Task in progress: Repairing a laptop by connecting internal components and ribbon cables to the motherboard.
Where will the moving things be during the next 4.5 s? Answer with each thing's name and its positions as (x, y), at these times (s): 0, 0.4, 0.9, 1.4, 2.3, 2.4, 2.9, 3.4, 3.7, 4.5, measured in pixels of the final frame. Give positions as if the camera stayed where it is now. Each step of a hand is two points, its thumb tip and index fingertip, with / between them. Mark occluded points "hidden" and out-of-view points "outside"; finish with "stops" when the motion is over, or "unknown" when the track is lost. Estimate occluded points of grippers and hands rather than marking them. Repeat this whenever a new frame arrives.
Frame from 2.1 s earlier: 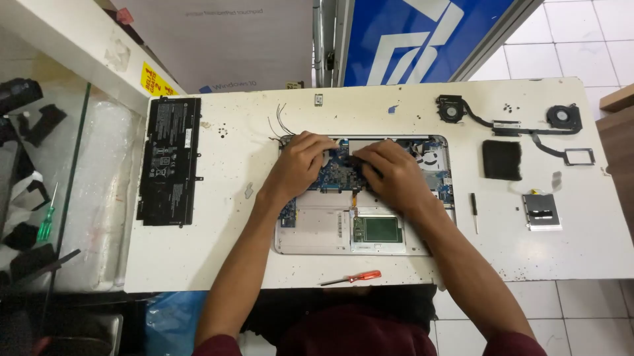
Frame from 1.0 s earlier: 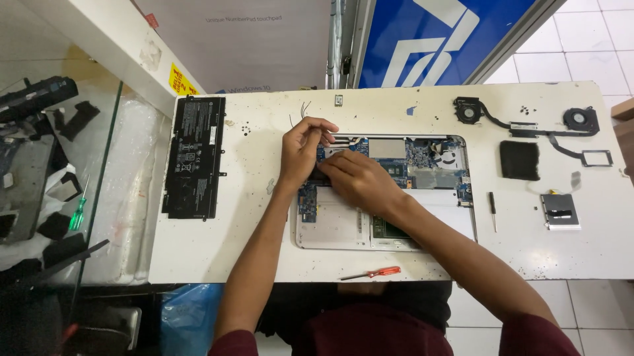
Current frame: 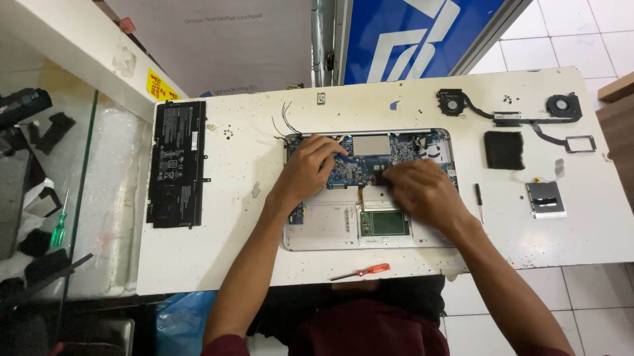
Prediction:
small black foam piece: (381, 178) (404, 193) (413, 189) (353, 162) (353, 118) (354, 116) (346, 123) (324, 157) (320, 140) (329, 134)
left hand: (333, 152)/(346, 155) (335, 154)/(347, 157) (320, 142)/(335, 141) (300, 131)/(315, 127) (324, 146)/(322, 137) (328, 149)/(325, 139) (332, 148)/(326, 137) (300, 128)/(297, 135) stops
right hand: (390, 184)/(383, 181) (411, 192)/(407, 192) (421, 185)/(415, 183) (363, 163)/(355, 156) (367, 117)/(356, 110) (366, 115)/(358, 109) (354, 124)/(346, 116) (330, 154)/(323, 151) (330, 140)/(323, 138) (332, 139)/(326, 136)

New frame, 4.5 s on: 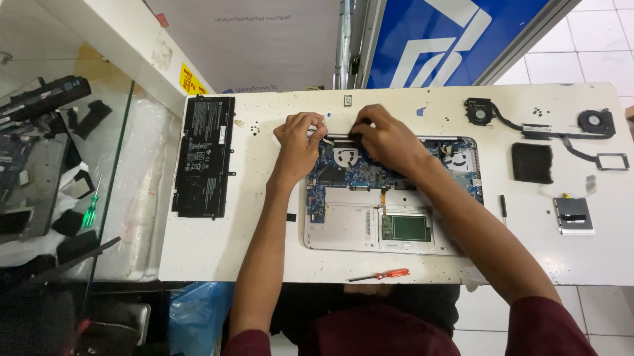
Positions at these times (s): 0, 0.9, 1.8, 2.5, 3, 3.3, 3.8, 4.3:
small black foam piece: (358, 135) (354, 161) (471, 165) (473, 175) (487, 160) (480, 150) (480, 152) hidden
left hand: (327, 127)/(323, 133) (334, 129)/(330, 133) (449, 161)/(449, 146) (458, 144)/(450, 141) (454, 146)/(447, 144) (453, 143)/(449, 142) (455, 143)/(452, 143) (458, 153)/(455, 146)
right hand: (361, 141)/(355, 138) (361, 162)/(357, 160) (479, 167)/(472, 162) (480, 174)/(472, 173) (493, 162)/(488, 160) (491, 154)/(480, 150) (491, 153)/(479, 150) (531, 148)/(556, 157)

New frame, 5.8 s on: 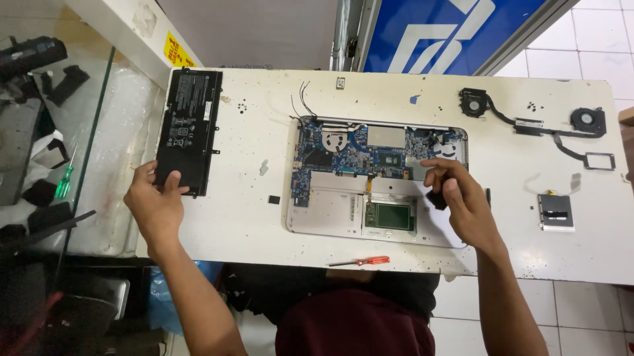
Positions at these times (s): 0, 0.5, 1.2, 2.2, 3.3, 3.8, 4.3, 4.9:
black square sponge: (438, 198) (421, 198) (385, 199) (412, 204) (420, 189) (375, 191) (374, 185) (331, 210)
left hand: (176, 174)/(158, 164) (192, 168)/(168, 162) (201, 176)/(164, 166) (402, 163)/(405, 160) (360, 124)/(374, 121) (361, 149)/(365, 137) (356, 193)/(374, 179) (368, 172)/(364, 171)
right hand: (448, 175)/(424, 166) (427, 204)/(420, 186) (382, 209)/(380, 193) (416, 209)/(409, 201) (423, 194)/(416, 188) (379, 199)/(371, 191) (380, 191)/(376, 181) (337, 213)/(332, 210)

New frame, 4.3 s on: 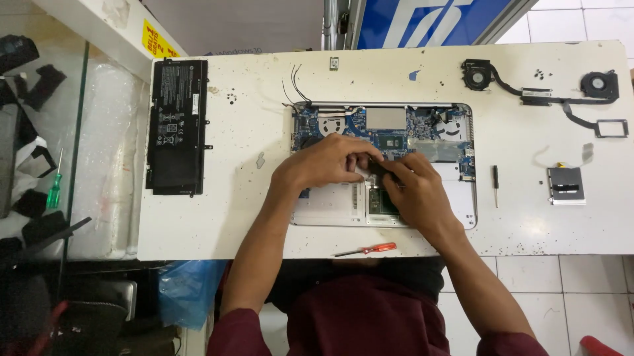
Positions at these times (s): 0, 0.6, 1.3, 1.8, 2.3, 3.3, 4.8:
black square sponge: (380, 170) (337, 200) (313, 236) (495, 182) (535, 196) hidden (514, 192)
black screwdriver: (495, 183) (495, 183) (495, 183) (495, 183) (495, 183) hidden (464, 82)
left hand: (362, 180)/(381, 164) (374, 157)/(370, 156) (364, 141)/(364, 136) (355, 117)/(355, 115) (369, 120)/(368, 118) (369, 120)/(368, 118) (379, 138)/(375, 109)
right hand: (387, 176)/(382, 166) (344, 202)/(338, 199) (313, 238)/(320, 240) (505, 185)/(505, 177) (538, 208)/(535, 200) (521, 157)/(519, 165) (494, 60)/(485, 68)

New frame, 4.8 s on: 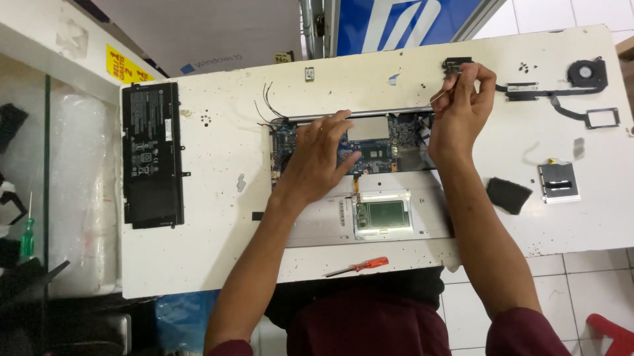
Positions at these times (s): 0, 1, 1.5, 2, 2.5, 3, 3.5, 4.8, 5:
black screwdriver: (443, 92) (416, 104) (370, 117) (358, 124) (358, 124) (362, 123) (363, 126) (294, 130) (295, 130)
left hand: (359, 156)/(352, 127) (314, 142)/(305, 132) (313, 130)/(310, 132) (248, 115)/(236, 109) (278, 123)/(271, 126) (265, 117)/(264, 121) (239, 105)/(243, 104) (266, 117)/(273, 131) (267, 120)/(273, 133)
right hand: (472, 67)/(463, 75) (433, 80)/(430, 82) (378, 110)/(382, 109) (375, 111)/(378, 112) (374, 113)/(378, 111) (376, 111)/(381, 110) (378, 110)/(381, 110) (282, 129)/(288, 126) (281, 128)/(287, 124)

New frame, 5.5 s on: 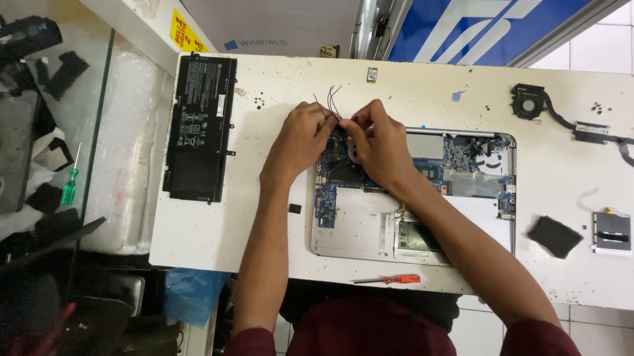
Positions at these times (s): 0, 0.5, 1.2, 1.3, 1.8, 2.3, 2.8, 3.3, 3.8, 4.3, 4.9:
left hand: (337, 115)/(337, 128) (336, 113)/(334, 100) (352, 130)/(351, 123) (352, 129)/(351, 121) (351, 127)/(347, 124) (351, 125)/(347, 122) (356, 129)/(352, 124) (357, 134)/(354, 126) (359, 134)/(358, 126) (355, 136)/(353, 128) (354, 133)/(347, 126)
right hand: (344, 121)/(355, 121) (338, 132)/(347, 129) (345, 131)/(342, 140) (346, 132)/(343, 139) (342, 132)/(350, 133) (342, 130)/(348, 128) stops

